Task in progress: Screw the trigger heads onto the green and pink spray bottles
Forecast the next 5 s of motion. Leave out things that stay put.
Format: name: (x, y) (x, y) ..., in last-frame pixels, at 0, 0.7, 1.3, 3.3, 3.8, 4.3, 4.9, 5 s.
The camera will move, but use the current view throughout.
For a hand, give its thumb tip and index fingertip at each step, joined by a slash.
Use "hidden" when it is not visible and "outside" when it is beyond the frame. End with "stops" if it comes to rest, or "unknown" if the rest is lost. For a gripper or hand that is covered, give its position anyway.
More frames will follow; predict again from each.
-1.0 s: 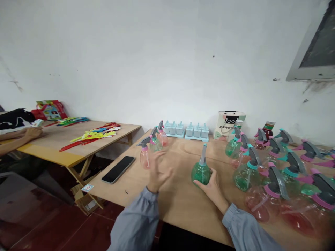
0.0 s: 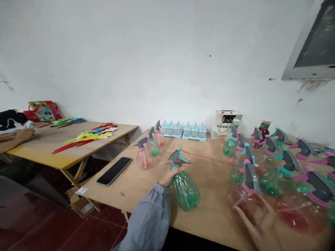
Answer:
green spray bottle: (185, 188) (187, 184) (188, 178) (130, 172) stops
pink spray bottle: (247, 201) (210, 165) (208, 165) (188, 171) hidden hidden (179, 170) (177, 166)
left hand: (185, 168)/(186, 164) (185, 166)/(184, 163) (181, 163)/(181, 162) (184, 150)/(184, 152) unknown
right hand: (235, 208)/(247, 193) (204, 172)/(214, 161) (204, 173)/(214, 162) (226, 173)/(233, 164) (245, 164)/(255, 158) (247, 164)/(253, 159) (241, 163)/(246, 161) (240, 163)/(243, 162)

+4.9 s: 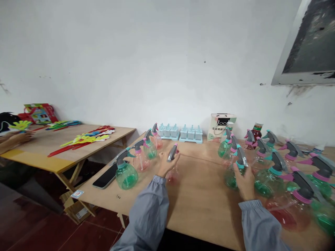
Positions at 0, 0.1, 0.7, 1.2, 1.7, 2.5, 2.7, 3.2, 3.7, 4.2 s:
pink spray bottle: (172, 172) (170, 168) (173, 145) (171, 139) stops
green spray bottle: (234, 175) (234, 176) (209, 173) (204, 172) (185, 171) (183, 179) (184, 178) (184, 179) (167, 163) (169, 155)
pink spray bottle: (230, 158) (230, 158) (230, 158) (230, 158) (230, 158) (232, 159) (232, 159) (233, 159) (226, 162) (222, 163)
left hand: (181, 153)/(179, 151) (179, 150)/(176, 146) (176, 150)/(168, 141) (180, 144)/(173, 137) (191, 157)/(188, 149) (183, 156)/(184, 156) (182, 156)/(183, 157) (183, 156)/(185, 158) (172, 153)/(167, 148) (171, 155)/(168, 152)
right hand: (234, 164)/(239, 162) (233, 164)/(237, 164) (201, 172)/(210, 163) (197, 176)/(209, 161) (203, 173)/(207, 159) (227, 160)/(239, 155) (226, 160)/(239, 155) (225, 161)/(239, 155) (217, 164)/(231, 158) (215, 164)/(225, 158)

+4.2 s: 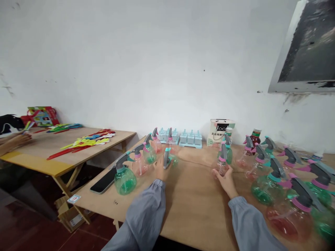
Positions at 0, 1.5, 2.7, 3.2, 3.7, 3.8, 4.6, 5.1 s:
pink spray bottle: (221, 168) (188, 177) (187, 188) (187, 185) (178, 181) (170, 177) (157, 167) (157, 167)
green spray bottle: (228, 153) (226, 152) (214, 178) (213, 178) (213, 179) (213, 179) (213, 179) (200, 188)
left hand: (171, 159)/(168, 156) (191, 159)/(189, 152) (186, 157)/(188, 160) (183, 154)/(185, 161) (182, 156)/(181, 156) (177, 157)/(175, 157) (160, 164)/(143, 155) (211, 183)/(197, 158)
right hand: (214, 169)/(225, 163) (220, 151)/(232, 148) (211, 177)/(217, 169) (211, 178)/(217, 169) (211, 178)/(217, 169) (211, 178)/(217, 169) (211, 177)/(217, 168) (201, 194)/(204, 178)

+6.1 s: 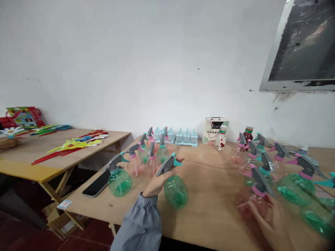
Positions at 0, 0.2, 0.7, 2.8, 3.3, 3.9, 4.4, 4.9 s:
green spray bottle: (175, 189) (181, 190) (185, 189) (143, 184) stops
pink spray bottle: (253, 204) (222, 183) (216, 172) (209, 184) (194, 186) (195, 196) (194, 194) (188, 167)
green spray bottle: (260, 179) (260, 179) (260, 179) (260, 179) (260, 179) (237, 176) stops
left hand: (180, 169)/(182, 161) (181, 159)/(182, 160) (179, 155)/(180, 159) (220, 182)/(203, 159) (188, 161)/(188, 160) (190, 162)/(190, 164) (188, 161)/(191, 164) unknown
right hand: (252, 205)/(260, 195) (221, 184)/(225, 174) (214, 173)/(220, 164) (204, 186)/(209, 175) (274, 181)/(289, 180) (237, 180)/(248, 174) (238, 180)/(248, 174) (231, 178)/(246, 170)

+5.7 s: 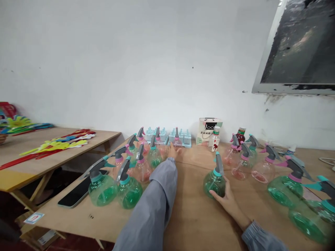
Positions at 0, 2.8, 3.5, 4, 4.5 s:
green spray bottle: (215, 183) (173, 166) (174, 156) stops
pink spray bottle: (240, 167) (234, 169) (204, 182) (185, 200) (182, 208)
pink spray bottle: (231, 155) (231, 155) (231, 155) (232, 154) (223, 163)
left hand: (183, 147)/(172, 140) (181, 154)/(174, 150) (210, 181)/(196, 156) (188, 167)/(188, 167) (184, 169)/(189, 171)
right hand: (211, 189)/(220, 176) (227, 169)/(240, 164) (200, 187)/(203, 174) (227, 146)/(241, 146) (217, 162)/(224, 158)

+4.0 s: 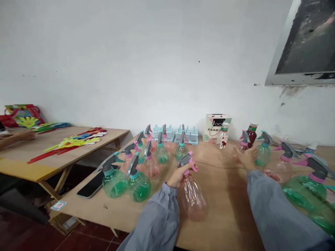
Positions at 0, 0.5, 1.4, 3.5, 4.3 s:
pink spray bottle: (193, 196) (191, 204) (188, 192) (176, 167) (176, 167)
pink spray bottle: (242, 151) (232, 161) (220, 178) (203, 219) (199, 215)
green spray bottle: (325, 219) (325, 219) (325, 219) (246, 194) (216, 176)
left hand: (195, 163)/(195, 163) (192, 166)/(197, 168) (186, 156)/(187, 161) (201, 171)/(199, 179) (193, 170)/(197, 178)
right hand: (236, 143)/(251, 143) (225, 160)/(233, 155) (214, 180)/(223, 169) (242, 189)/(250, 184) (213, 171)/(219, 166)

